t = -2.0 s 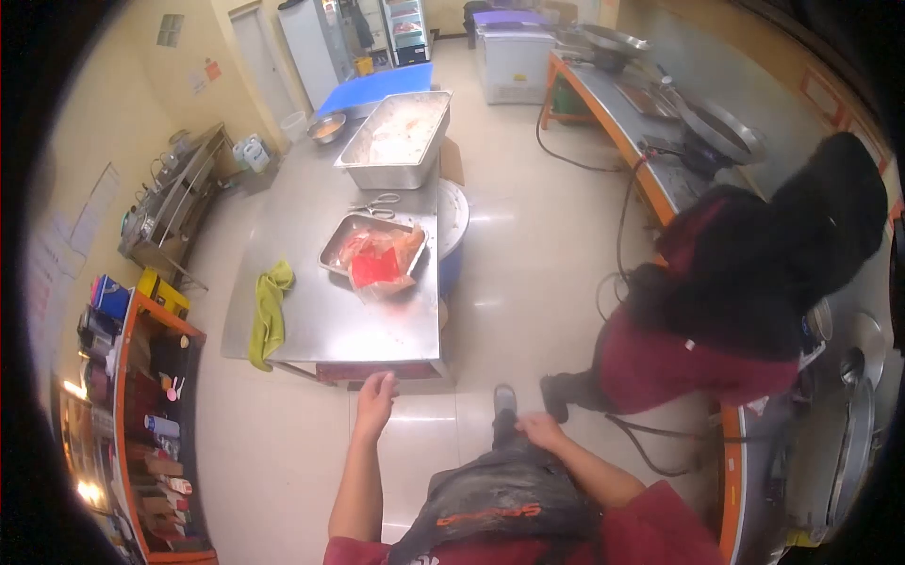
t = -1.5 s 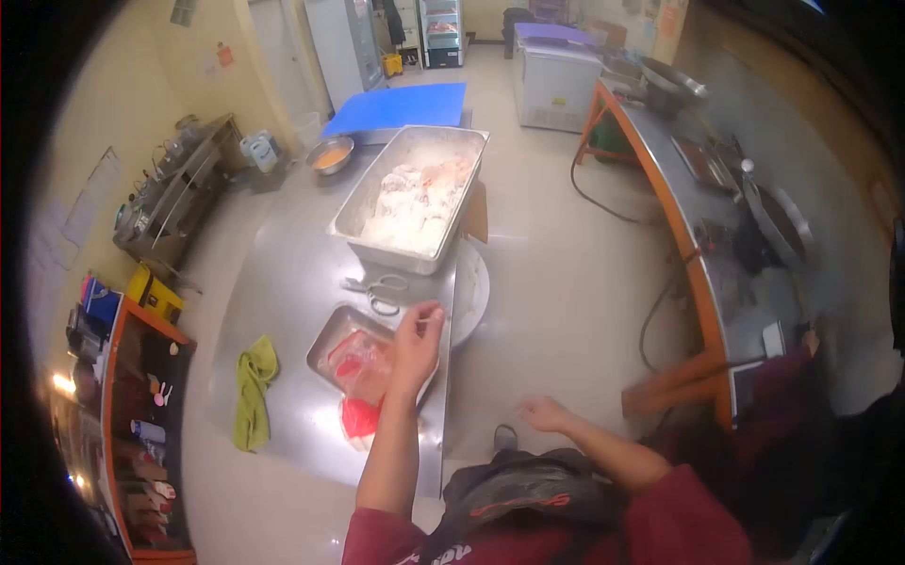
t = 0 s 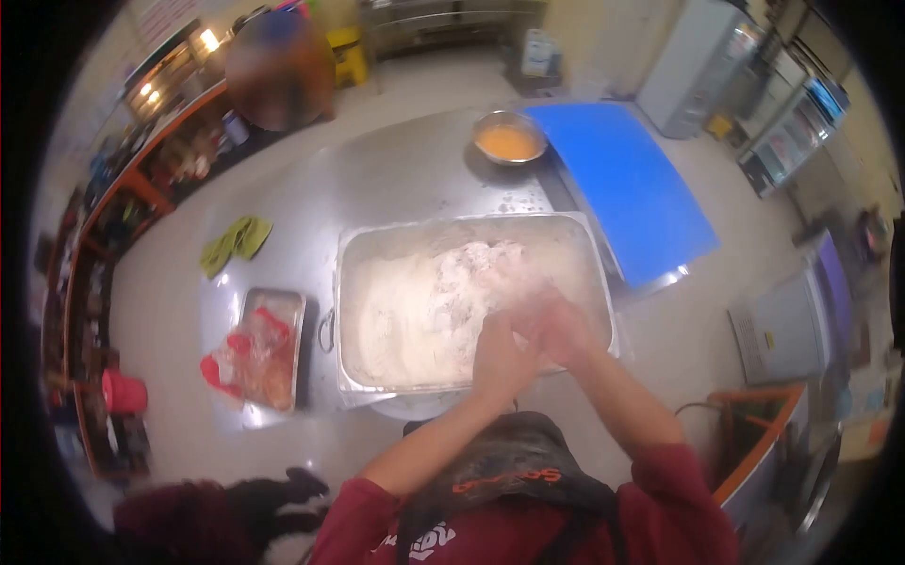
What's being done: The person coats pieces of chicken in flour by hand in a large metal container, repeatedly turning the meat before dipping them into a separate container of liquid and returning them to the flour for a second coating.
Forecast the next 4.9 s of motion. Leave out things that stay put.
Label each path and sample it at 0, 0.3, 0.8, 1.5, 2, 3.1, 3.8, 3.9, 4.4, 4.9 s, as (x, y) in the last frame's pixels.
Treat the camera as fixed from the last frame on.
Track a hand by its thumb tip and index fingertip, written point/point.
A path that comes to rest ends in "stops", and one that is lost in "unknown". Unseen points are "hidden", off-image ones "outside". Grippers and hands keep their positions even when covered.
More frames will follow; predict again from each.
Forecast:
left hand: (532, 329)/(518, 312) (538, 334)/(536, 315) (557, 347)/(558, 334) (591, 350)/(595, 337) (482, 360)/(474, 361) (479, 325)/(481, 317) (492, 292)/(489, 280) (470, 294)/(469, 285) (454, 292)/(451, 271) (391, 311)/(416, 287)
right hand: (543, 295)/(525, 298) (523, 317)/(516, 309) (552, 274)/(523, 280) (579, 241)/(525, 236) (570, 331)/(565, 323) (511, 299)/(511, 299) (539, 332)/(532, 334) (543, 331)/(541, 334) (537, 333)/(534, 339) (532, 321)/(518, 308)

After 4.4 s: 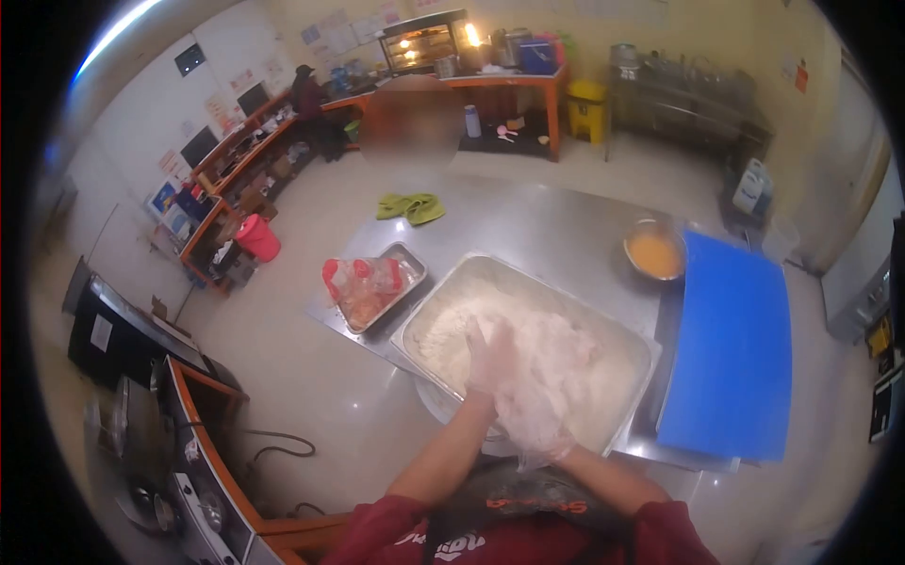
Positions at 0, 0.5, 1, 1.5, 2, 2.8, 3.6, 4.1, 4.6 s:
blue plastic sheet: (731, 345) (731, 345) (731, 345) (731, 345) (738, 335) (724, 308) (719, 295) stops
heap of floured chicken pieces: (549, 359) (549, 359) (549, 359) (549, 359) (549, 359) (549, 359) (542, 372) (542, 380) (529, 406)
left hand: (496, 341)/(508, 329) (450, 324)/(483, 324) (492, 376)/(480, 368) (464, 376)/(458, 365) (457, 376)/(448, 362) (448, 376)/(445, 360) (521, 327)/(517, 335) (525, 328)/(521, 341) (522, 370)/(518, 371)
right hand: (504, 398)/(503, 403) (529, 401)/(530, 386) (608, 392)/(614, 389) (668, 431)/(655, 439) (681, 394)/(672, 401) (780, 375)/(774, 380) (580, 336)/(588, 344) (586, 337)/(584, 341) (577, 386)/(577, 392)

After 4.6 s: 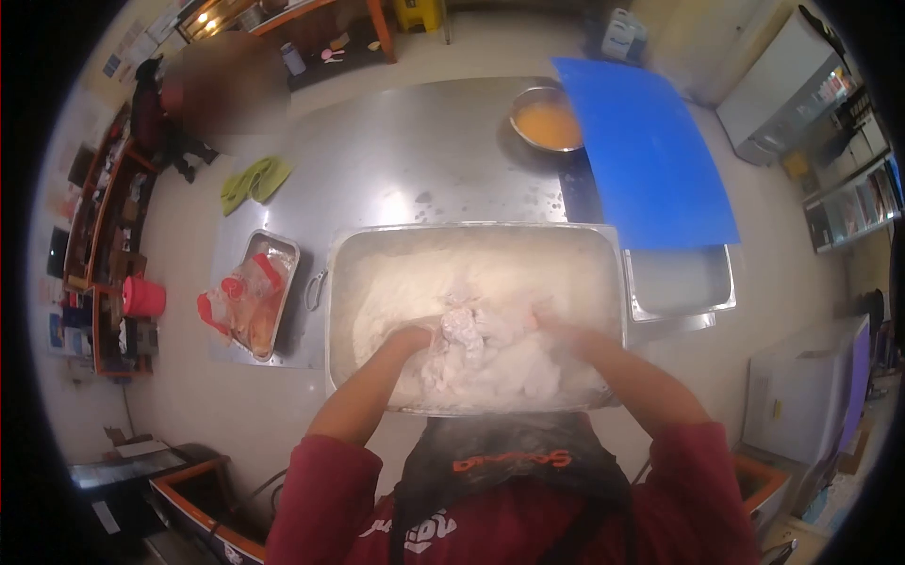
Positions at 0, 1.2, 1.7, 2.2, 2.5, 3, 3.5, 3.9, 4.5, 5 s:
heap of floured chicken pieces: (488, 350) (490, 338) (483, 354) (486, 323) (482, 329) (495, 348) (495, 328) (492, 321) (486, 339) (488, 336)
left hand: (464, 319)/(457, 316) (440, 295)/(453, 278) (461, 331)/(465, 316) (432, 301)/(427, 291) (476, 268)/(479, 278) (459, 321)/(448, 306) (474, 309)/(483, 299) (446, 283)/(448, 266) (432, 301)/(431, 292) (469, 304)/(487, 315)
right hand: (532, 308)/(530, 309) (539, 289)/(529, 289) (513, 327)/(509, 323) (548, 291)/(554, 279) (479, 284)/(477, 276) (537, 326)/(542, 321) (529, 317)/(526, 318) (532, 264)/(539, 250) (543, 292)/(540, 286) (501, 317)/(489, 311)

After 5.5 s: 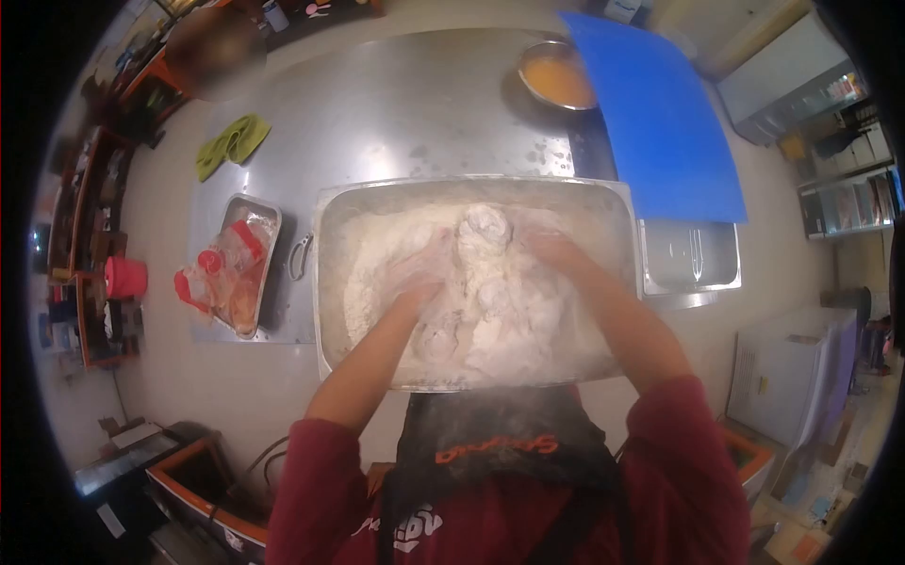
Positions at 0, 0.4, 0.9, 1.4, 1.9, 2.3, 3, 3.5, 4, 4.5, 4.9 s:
heap of floured chicken pieces: (492, 297) (494, 294) (494, 318) (500, 296) (497, 285) (493, 311) (495, 293) (505, 310) (502, 278) (502, 292) (498, 295)
left hand: (445, 245)/(433, 235) (450, 230)/(453, 228) (478, 287)/(478, 283) (443, 253)/(445, 242) (453, 254)/(453, 251) (441, 294)/(438, 284) (432, 278)/(431, 260) (486, 280)/(490, 289) (448, 239)/(438, 232) (458, 249)/(460, 244) (482, 299)/(476, 288)
right hand: (510, 235)/(509, 226) (549, 237)/(535, 237) (535, 296)/(528, 304) (565, 234)/(551, 236) (522, 236)/(524, 232) (516, 285)/(523, 282) (547, 254)/(551, 243) (524, 280)/(512, 276) (546, 219)/(548, 217) (555, 236)/(548, 241) (545, 278)/(543, 273)

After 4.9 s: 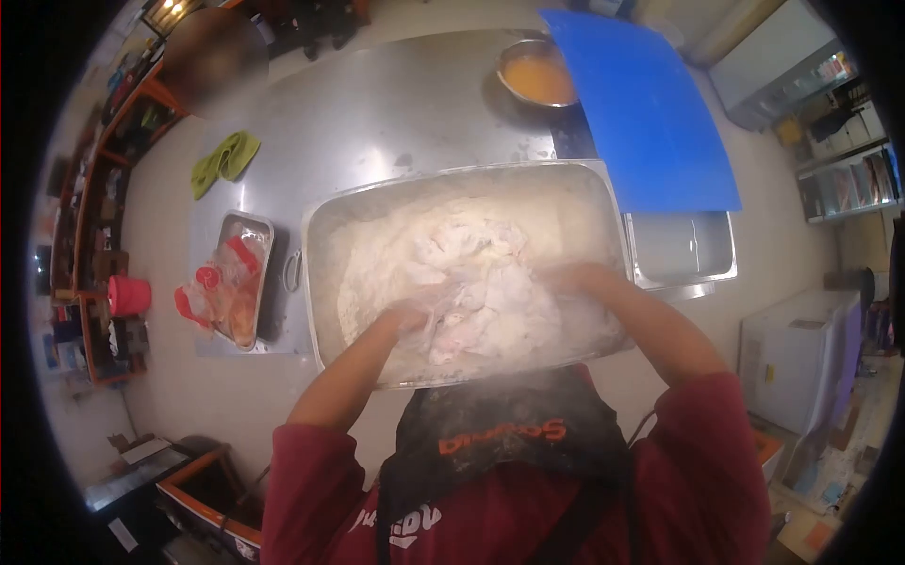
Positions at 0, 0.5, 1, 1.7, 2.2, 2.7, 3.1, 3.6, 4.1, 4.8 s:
heap of floured chicken pieces: (486, 297) (485, 291) (475, 290) (495, 292) (482, 297) (478, 301) (470, 297) (477, 316) (466, 312) (482, 315)
floured chicken piece: hidden hidden hidden hidden hidden hidden hidden hidden (391, 315) (403, 333)
left hand: (468, 302)/(463, 291) (440, 314)/(434, 291) (546, 332)/(543, 309) (472, 245)/(470, 235) (440, 278)/(432, 275) (410, 252)/(411, 245) (409, 300)/(400, 292) (434, 270)/(436, 249) (384, 318)/(391, 306) (428, 341)/(421, 334)
right hand: (534, 278)/(533, 272) (561, 274)/(560, 260) (500, 264)/(506, 230) (496, 265)/(501, 256) (547, 243)/(554, 233) (519, 232)/(522, 218) (518, 227)/(518, 219) (439, 257)/(441, 251) (498, 280)/(495, 264) (409, 287)/(406, 278)

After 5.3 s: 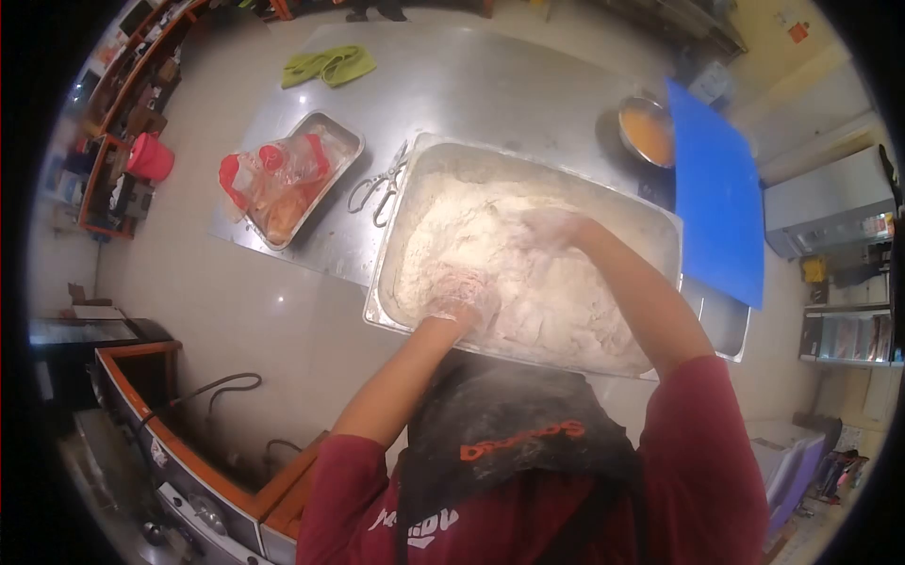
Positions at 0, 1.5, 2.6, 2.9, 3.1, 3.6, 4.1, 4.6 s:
heap of floured chicken pieces: (544, 304) (573, 306) (573, 306) (573, 306) (573, 306) (573, 306) (573, 306) hidden
floured chicken piece: (464, 282) (496, 269) (747, 310) (717, 315) (712, 318) (702, 313) (711, 316) (746, 327)
floured chicken piece: hidden (589, 251) (759, 324) (730, 316) (715, 318) (713, 320) (703, 321) (747, 334)
left hand: (487, 304)/(479, 294) (513, 276)/(506, 265) (747, 321)/(746, 316) (715, 324)/(714, 322) (709, 327)/(708, 327) (698, 322)/(695, 321) (709, 320)/(706, 315) (747, 331)/(743, 322)
right hand: (512, 244)/(522, 228) (587, 271)/(588, 265) (763, 330)/(758, 325) (731, 327)/(729, 319) (713, 333)/(714, 326) (720, 323)/(713, 318) (709, 324)/(709, 318) (754, 334)/(751, 323)

